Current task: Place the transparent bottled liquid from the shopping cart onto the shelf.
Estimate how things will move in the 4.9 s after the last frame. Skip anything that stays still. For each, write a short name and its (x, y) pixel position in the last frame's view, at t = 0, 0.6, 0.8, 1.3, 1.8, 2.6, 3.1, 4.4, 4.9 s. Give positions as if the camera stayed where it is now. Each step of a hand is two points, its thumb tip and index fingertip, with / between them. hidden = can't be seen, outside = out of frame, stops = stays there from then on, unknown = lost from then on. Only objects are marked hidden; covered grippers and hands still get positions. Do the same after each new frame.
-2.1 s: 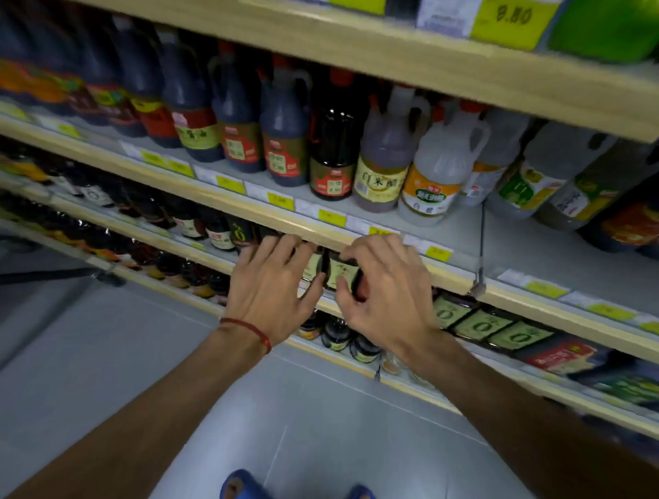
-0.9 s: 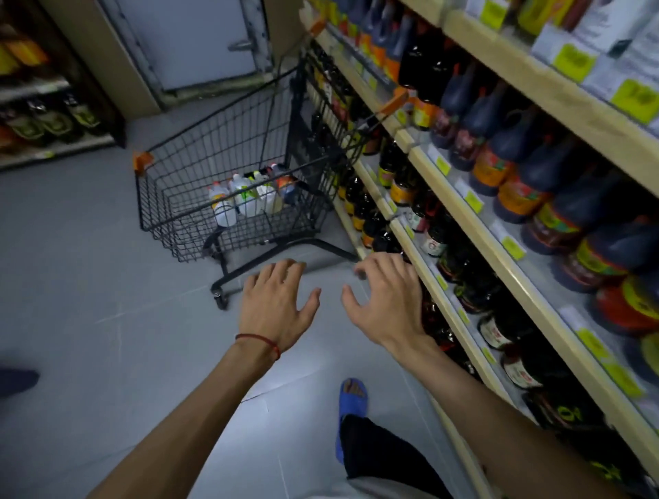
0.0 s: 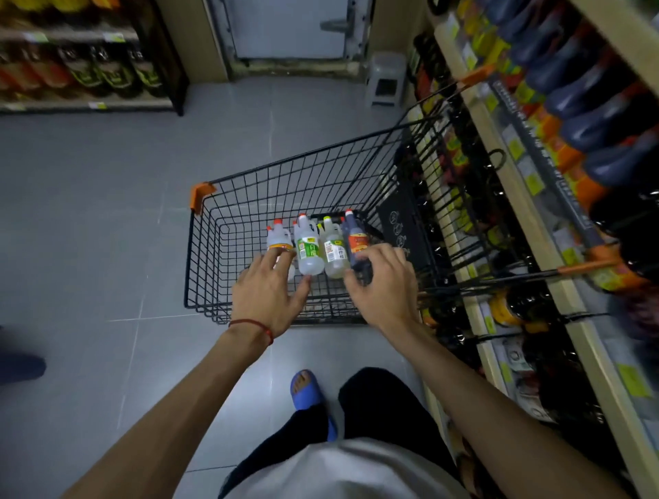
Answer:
clear vinegar bottle with orange label and red cap: (279, 243) (279, 243) (279, 243) (279, 248) (274, 251) (256, 251) (252, 247) (335, 294) outside
clear vinegar bottle with green label and red cap: (308, 246) (308, 246) (308, 246) (308, 246) (308, 246) (299, 253) (304, 260) (392, 369) outside
left hand: (306, 276)/(290, 260) (290, 237)/(278, 232) (288, 246)/(276, 243) (295, 260)/(267, 253) (287, 260)/(266, 257) (272, 257)/(248, 255) (267, 256)/(246, 250) (323, 338)/(337, 286) outside
right hand: (350, 272)/(358, 263) (320, 223)/(326, 221) (317, 227)/(323, 227) (312, 251)/(316, 250) (307, 251)/(314, 244) (280, 256)/(300, 250) (285, 262)/(298, 255) (325, 365)/(387, 351) outside

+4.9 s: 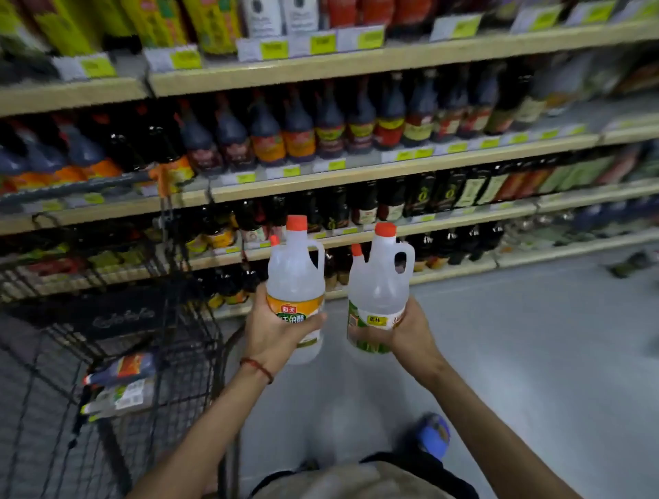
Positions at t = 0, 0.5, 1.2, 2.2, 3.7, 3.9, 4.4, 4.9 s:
clear vinegar bottle with orange label and red cap: (295, 291) (527, 236) (631, 136) outside (609, 86) (627, 80) stops
clear vinegar bottle with green label and red cap: (378, 291) (609, 259) outside outside outside outside outside outside
left hand: (325, 318)/(287, 280) (532, 272)/(491, 234) (632, 168)/(596, 152) outside/(642, 121) (611, 107)/(581, 97) (603, 117)/(595, 101) outside (627, 109)/(628, 86)
right hand: (353, 335)/(369, 293) (565, 299)/(582, 266) outside outside outside outside outside (637, 108)/(647, 82)

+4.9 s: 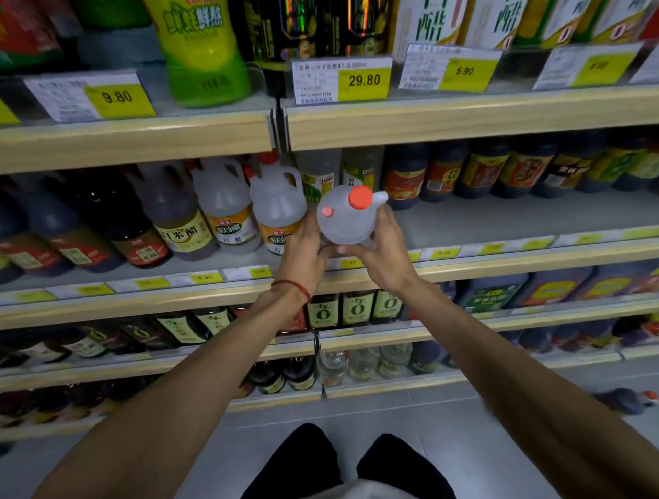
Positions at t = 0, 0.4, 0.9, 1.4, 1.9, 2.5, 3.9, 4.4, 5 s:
clear vinegar bottle with orange label and red cap: (279, 209) (279, 209) (279, 209) (279, 209) (269, 202) (275, 199) stops
clear vinegar bottle with green label and red cap: (347, 216) (345, 193) (332, 192) (325, 192) (325, 192) (325, 192) (338, 190) stops
left hand: (334, 242)/(330, 205) (326, 232)/(318, 193) (315, 239)/(315, 202) (273, 248)/(252, 229) (278, 242)/(257, 221) (276, 232)/(258, 215) (328, 225)/(317, 209) (321, 226)/(309, 211) (324, 232)/(313, 214)
right hand: (339, 247)/(360, 201) (335, 232)/(350, 200) (340, 231)/(350, 199) (312, 253)/(317, 234) (287, 238)/(305, 223) (299, 243)/(306, 207) (339, 226)/(344, 196) (333, 224)/(351, 201) (337, 226)/(349, 205)

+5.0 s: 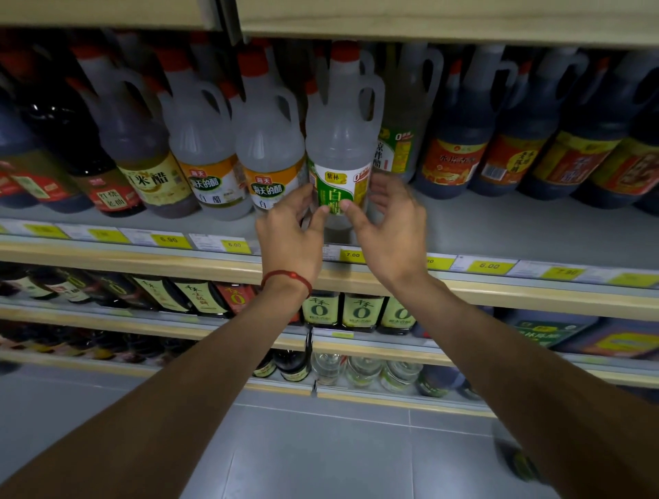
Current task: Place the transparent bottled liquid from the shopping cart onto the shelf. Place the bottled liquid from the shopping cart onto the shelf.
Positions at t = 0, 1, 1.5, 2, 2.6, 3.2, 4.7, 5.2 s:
clear vinegar bottle with green label and red cap: (342, 144) (358, 151) stops
left hand: (326, 208)/(316, 181) outside outside outside outside outside outside outside
right hand: (344, 202)/(367, 177) outside outside outside outside outside outside outside

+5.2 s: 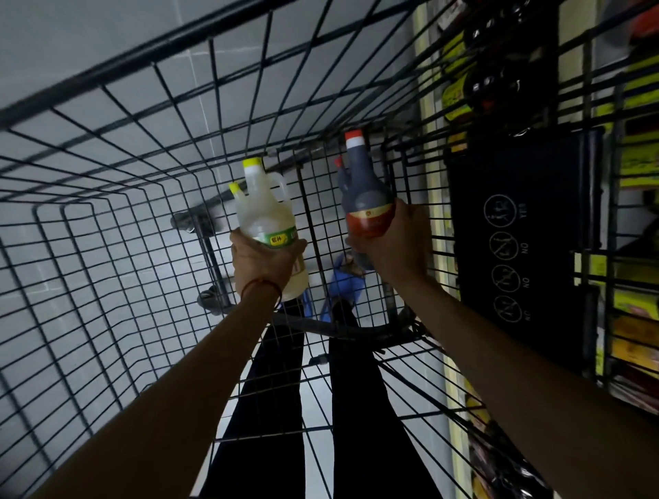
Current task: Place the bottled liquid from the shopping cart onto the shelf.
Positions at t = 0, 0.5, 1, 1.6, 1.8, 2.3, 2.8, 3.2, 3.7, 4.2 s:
pale vinegar bottle with yellow cap: (270, 228) (270, 234) (242, 294) outside hidden hidden hidden outside outside outside
dark sauce bottle with red label and red cap: (368, 201) (364, 208) (373, 280) outside outside outside hidden outside outside outside
left hand: (302, 241)/(250, 231) (302, 244)/(256, 237) (287, 317)/(232, 285) outside unknown
right hand: (345, 240)/(389, 203) (339, 246)/(375, 212) (332, 342)/(390, 284) outside outside unknown

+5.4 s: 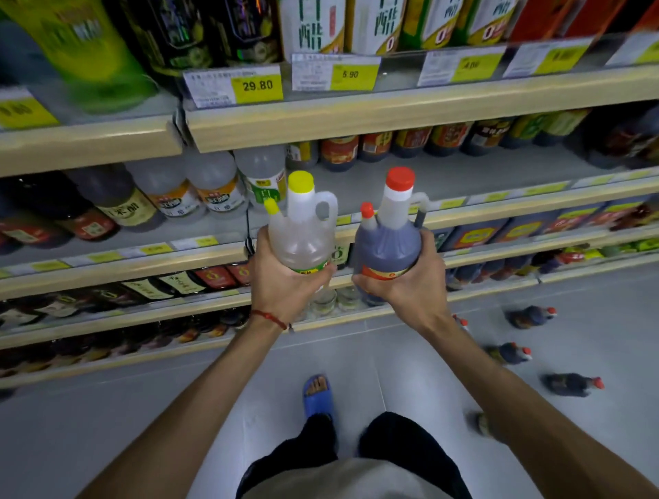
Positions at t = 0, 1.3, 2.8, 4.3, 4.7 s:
pale vinegar bottle with yellow cap: (302, 235) (318, 165) (314, 168) (314, 168) (310, 160)
dark sauce bottle with red label and red cap: (388, 237) (396, 198) (382, 170) (364, 162) (364, 162)
left hand: (335, 262)/(287, 229) (346, 185)/(307, 156) (367, 203)/(359, 180) (310, 205)/(294, 183) (311, 193)/(289, 176)
right hand: (355, 278)/(400, 229) (366, 220)/(412, 177) (379, 203)/(400, 159) (345, 209)/(344, 187) (333, 201)/(325, 177)

